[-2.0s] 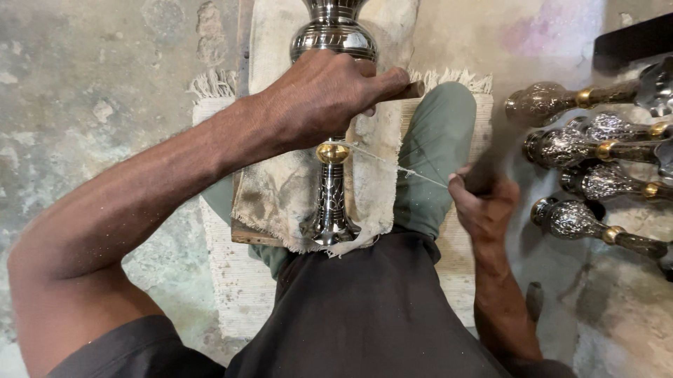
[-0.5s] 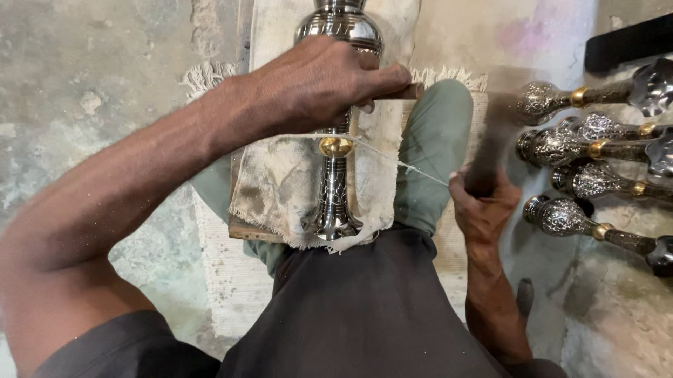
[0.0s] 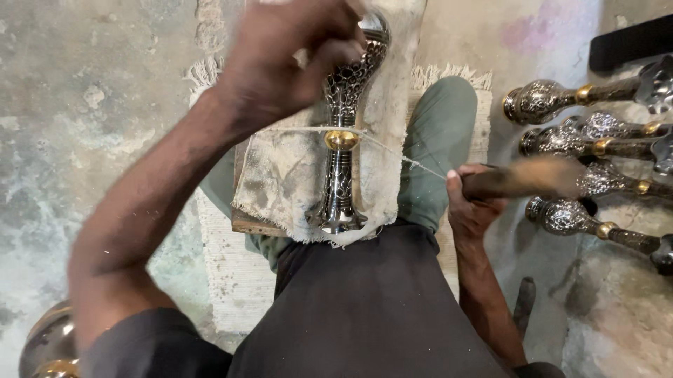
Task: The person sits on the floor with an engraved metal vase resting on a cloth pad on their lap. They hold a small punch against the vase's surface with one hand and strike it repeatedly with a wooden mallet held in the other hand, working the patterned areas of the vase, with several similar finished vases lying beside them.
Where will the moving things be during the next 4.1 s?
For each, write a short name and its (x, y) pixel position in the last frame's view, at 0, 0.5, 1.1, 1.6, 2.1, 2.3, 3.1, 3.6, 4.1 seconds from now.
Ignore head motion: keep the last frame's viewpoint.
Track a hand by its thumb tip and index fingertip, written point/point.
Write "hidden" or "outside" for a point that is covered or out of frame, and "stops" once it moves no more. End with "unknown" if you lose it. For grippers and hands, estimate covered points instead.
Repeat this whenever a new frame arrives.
wooden mallet bar: (520, 181) (528, 84) (459, 63) (442, 58) (438, 51) (419, 47) (411, 41) (469, 44) (422, 47)
small metal punch: (382, 72) (359, 52) (361, 47) (358, 55) (359, 55) (360, 57) (373, 53) (380, 50) hidden
left hand: (354, 44)/(357, 37) (353, 65)/(368, 29) (361, 62)/(365, 23) (366, 65)/(368, 38) (364, 69)/(362, 50) (369, 64)/(375, 34) (371, 61)/(369, 44) (367, 60)/(389, 27) (368, 64)/(383, 42)
right hand: (451, 162)/(464, 161) (455, 154)/(467, 158) (496, 102)/(518, 84) (496, 101)/(509, 88) (494, 92)/(508, 86) (496, 99)/(507, 88) (497, 110)/(513, 91) (478, 124)/(513, 100) (472, 117)/(487, 92)

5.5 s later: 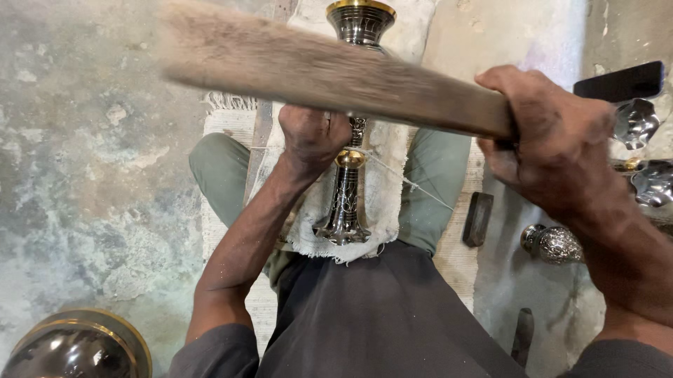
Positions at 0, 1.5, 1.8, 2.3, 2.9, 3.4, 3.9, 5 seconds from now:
wooden mallet bar: (352, 82) (388, 74) (377, 75) (407, 72) (546, 20) (465, 29) (475, 27) (440, 30)
small metal punch: hidden hidden hidden hidden (395, 39) (393, 43) (394, 42) (379, 40)
left hand: (341, 97)/(342, 77) (351, 91)/(346, 64) (348, 92)/(355, 77) (334, 57)/(324, 42) (388, 66)/(401, 21) (389, 68)/(399, 24) (392, 68)/(401, 26) (379, 61)/(380, 33)
right hand: (479, 108)/(479, 75) (500, 106)/(500, 71) (507, 110)/(511, 74) (494, 109)/(509, 75) (509, 88)/(534, 60) (508, 84)/(517, 67) (504, 81)/(509, 54) (520, 74)/(526, 50)

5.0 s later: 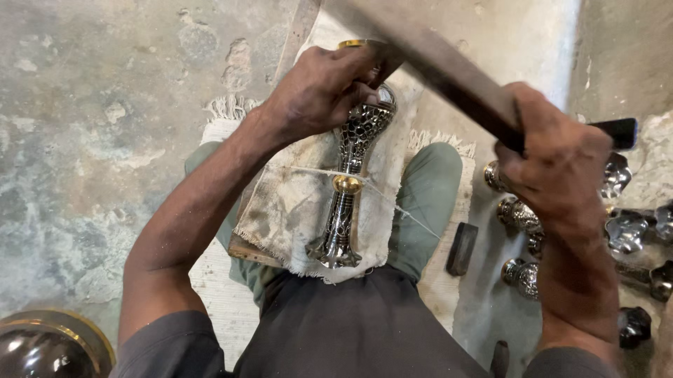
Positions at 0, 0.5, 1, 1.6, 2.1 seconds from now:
wooden mallet bar: (440, 68) (443, 62) (530, 89) (363, 94) (378, 111)
small metal punch: (383, 71) (379, 74) (323, 78) (326, 120) (323, 126)
left hand: (381, 90)/(384, 65) (373, 95)/(389, 62) (335, 84)/(333, 77) (346, 113)/(337, 90) (342, 115)/(337, 99)
right hand: (510, 117)/(517, 96) (501, 126)/(507, 91) (481, 164)/(500, 133) (480, 137)/(486, 97) (489, 136)/(494, 114)

